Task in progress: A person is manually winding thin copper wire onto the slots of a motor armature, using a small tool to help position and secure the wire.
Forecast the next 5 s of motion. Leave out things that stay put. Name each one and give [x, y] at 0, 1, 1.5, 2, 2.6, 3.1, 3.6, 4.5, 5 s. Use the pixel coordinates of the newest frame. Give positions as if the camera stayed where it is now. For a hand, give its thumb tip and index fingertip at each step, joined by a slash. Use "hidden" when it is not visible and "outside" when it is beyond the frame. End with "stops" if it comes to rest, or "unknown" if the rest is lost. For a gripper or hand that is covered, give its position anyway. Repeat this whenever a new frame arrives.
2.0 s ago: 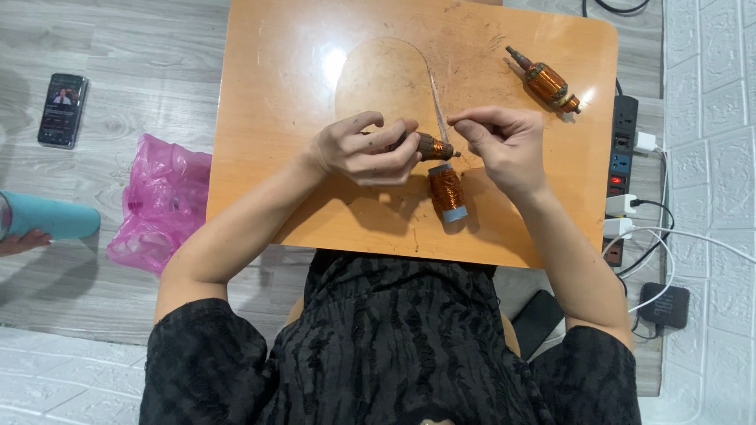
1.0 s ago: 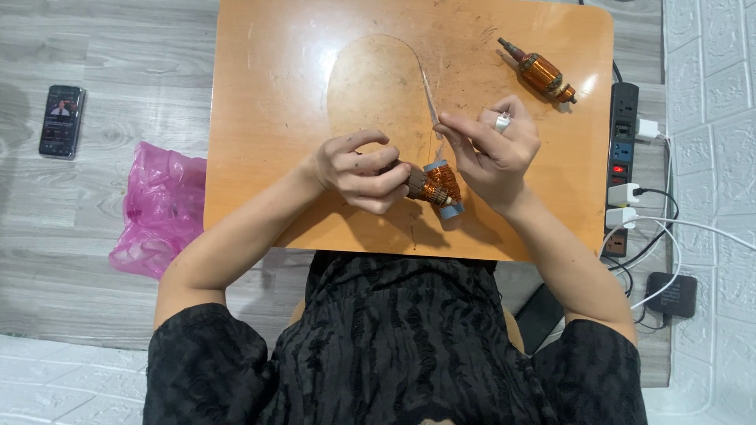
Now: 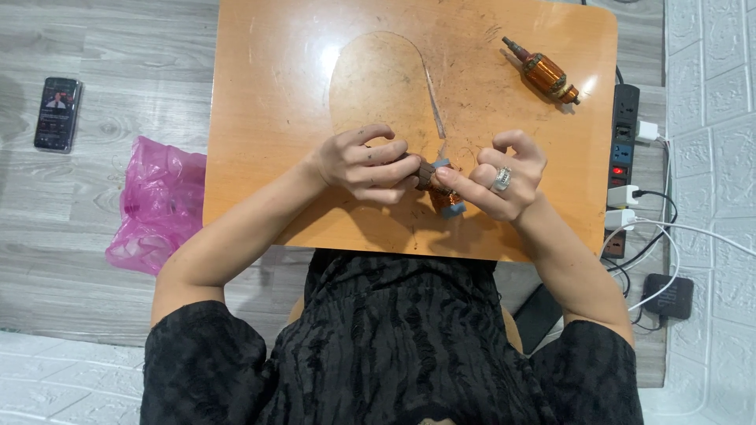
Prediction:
motor armature with partial copper winding: [422, 175] [417, 145] [416, 132] [410, 115] [408, 107] stops
left hand: [417, 168]/[410, 175] [407, 129]/[409, 150] [406, 116]/[405, 136] [397, 104]/[401, 115] [392, 95]/[399, 107] [400, 100]/[402, 95] [408, 111]/[403, 94] [415, 118]/[406, 95] [417, 122]/[407, 92]
right hand: [447, 174]/[436, 171] [441, 183]/[420, 181] [433, 174]/[417, 170] [422, 150]/[418, 146] [420, 143]/[419, 139] [426, 135]/[425, 130] [427, 132]/[427, 129] [434, 127]/[433, 125] [438, 126]/[440, 128]

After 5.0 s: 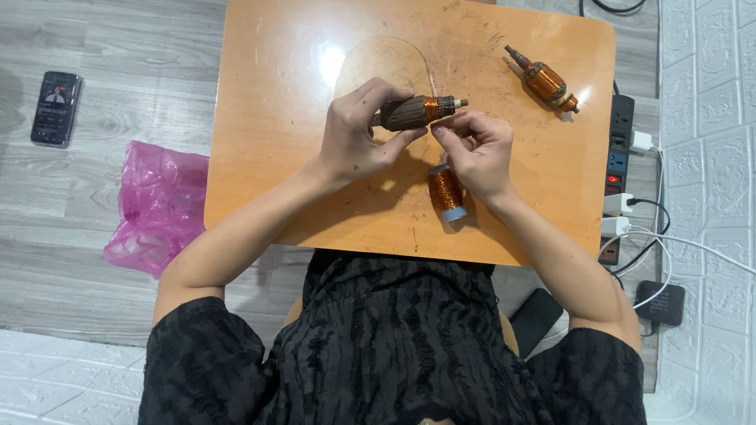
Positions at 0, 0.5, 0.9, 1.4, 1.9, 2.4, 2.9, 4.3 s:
motor armature with partial copper winding: [413, 112] [415, 112] [405, 100] [414, 115] [418, 136] [416, 126] [415, 117] [416, 115]
left hand: [420, 127]/[411, 98] [429, 126]/[416, 91] [416, 113]/[403, 87] [422, 131]/[416, 102] [415, 126]/[412, 129] [405, 116]/[410, 126] [405, 111]/[406, 116] [410, 105]/[411, 102]
right hand: [439, 132]/[441, 134] [437, 129]/[438, 127] [439, 136]/[442, 141] [444, 127]/[445, 129] [442, 108]/[441, 110] [434, 125]/[437, 127] [433, 133]/[431, 135] [436, 133]/[434, 132]

